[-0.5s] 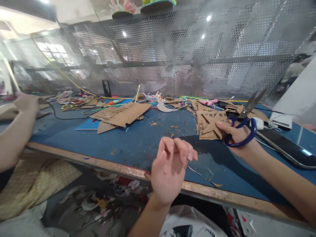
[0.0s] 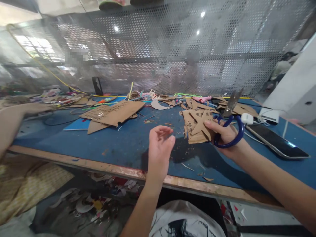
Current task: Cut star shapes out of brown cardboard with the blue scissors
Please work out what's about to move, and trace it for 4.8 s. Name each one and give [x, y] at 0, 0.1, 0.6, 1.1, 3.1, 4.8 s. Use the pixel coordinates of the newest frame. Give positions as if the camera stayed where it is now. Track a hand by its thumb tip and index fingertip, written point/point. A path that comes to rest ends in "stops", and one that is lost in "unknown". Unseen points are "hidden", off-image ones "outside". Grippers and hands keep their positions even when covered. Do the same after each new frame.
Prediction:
blue-handled scissors: [228, 118] [226, 120] [224, 119] [223, 116] [241, 181] [240, 179]
brown cardboard star: [201, 123] [199, 126] [194, 133] [194, 133] [180, 128] [157, 131]
small cardboard piece with printed characters: [198, 126] [196, 129] [194, 135] [194, 135] [189, 132] [208, 125]
left hand: [174, 137]/[167, 131] [184, 139]/[175, 127] [196, 141]/[190, 130] [194, 143]/[191, 131] [178, 138]/[176, 126] [196, 145]/[180, 161]
right hand: [204, 123]/[205, 119] [201, 125]/[202, 120] [197, 131]/[210, 128] [197, 133]/[211, 127] [248, 190]/[234, 189] [259, 201]/[225, 188]

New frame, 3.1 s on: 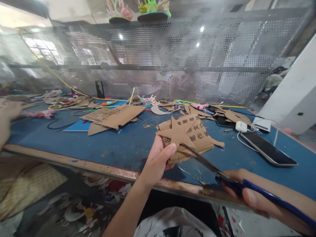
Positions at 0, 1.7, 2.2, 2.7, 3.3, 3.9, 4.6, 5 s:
blue-handled scissors: [232, 183] [230, 180] [227, 177] [225, 142] [223, 117] [223, 121] [219, 116] [218, 119]
brown cardboard star: [178, 133] [158, 134] [158, 134] [158, 134] [158, 134] [158, 134] [182, 113] [195, 123]
small cardboard piece with printed characters: [187, 137] [203, 131] [205, 128] [163, 108] [202, 110] [200, 116] [197, 122] [198, 124]
left hand: [176, 142]/[174, 131] [193, 148]/[177, 163] [193, 145]/[181, 159] [163, 125]/[163, 138] [197, 116]/[193, 113] [162, 126]/[158, 124] [179, 115]/[175, 117] [192, 125]/[183, 122]
right hand: [236, 190]/[227, 192] [244, 197]/[217, 189] [231, 188]/[217, 193] unknown

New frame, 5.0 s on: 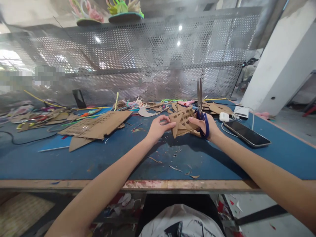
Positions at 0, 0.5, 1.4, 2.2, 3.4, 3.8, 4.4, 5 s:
blue-handled scissors: [201, 115] [198, 115] [203, 114] [201, 114] hidden [188, 133] stops
brown cardboard star: [178, 122] [181, 125] [181, 123] [179, 124] [141, 100] [154, 106] [156, 107] [159, 109]
small cardboard piece with printed characters: [184, 122] [183, 125] [184, 123] [182, 123] [151, 97] [160, 104] [162, 106] [165, 107]
left hand: [178, 124]/[170, 123] [178, 128]/[176, 116] [176, 118]/[179, 117] [183, 123]/[179, 119] [145, 99]/[145, 102] [157, 104]/[154, 107] [161, 106]/[156, 108] [164, 108]/[159, 110]

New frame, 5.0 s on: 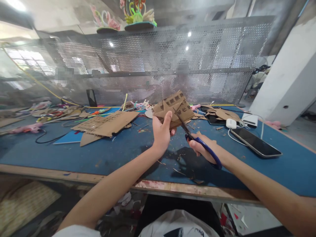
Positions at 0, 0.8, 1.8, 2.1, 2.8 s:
blue-handled scissors: [193, 138] [195, 139] [193, 137] [191, 134] [225, 158]
brown cardboard star: [169, 111] [170, 112] [174, 114] [158, 104] [166, 124]
small cardboard piece with printed characters: [173, 110] [174, 110] [179, 112] [161, 99] [173, 130]
left hand: [172, 111]/[167, 112] [173, 111]/[168, 112] [177, 112]/[171, 112] [159, 99]/[154, 102] [170, 124]/[171, 123]
right hand: [186, 142]/[192, 148] [185, 137]/[198, 151] [183, 137]/[192, 147] [185, 138]/[190, 145] [226, 148]/[230, 154]

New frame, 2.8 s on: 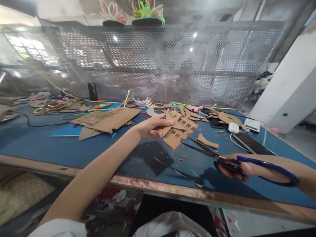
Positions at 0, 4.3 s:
blue-handled scissors: [230, 162] [223, 184]
brown cardboard star: [170, 123] [176, 145]
small cardboard piece with printed characters: [177, 130] [183, 152]
left hand: [175, 124]/[175, 123] [180, 143]/[180, 141]
right hand: [231, 152]/[234, 159] [207, 181]/[234, 200]

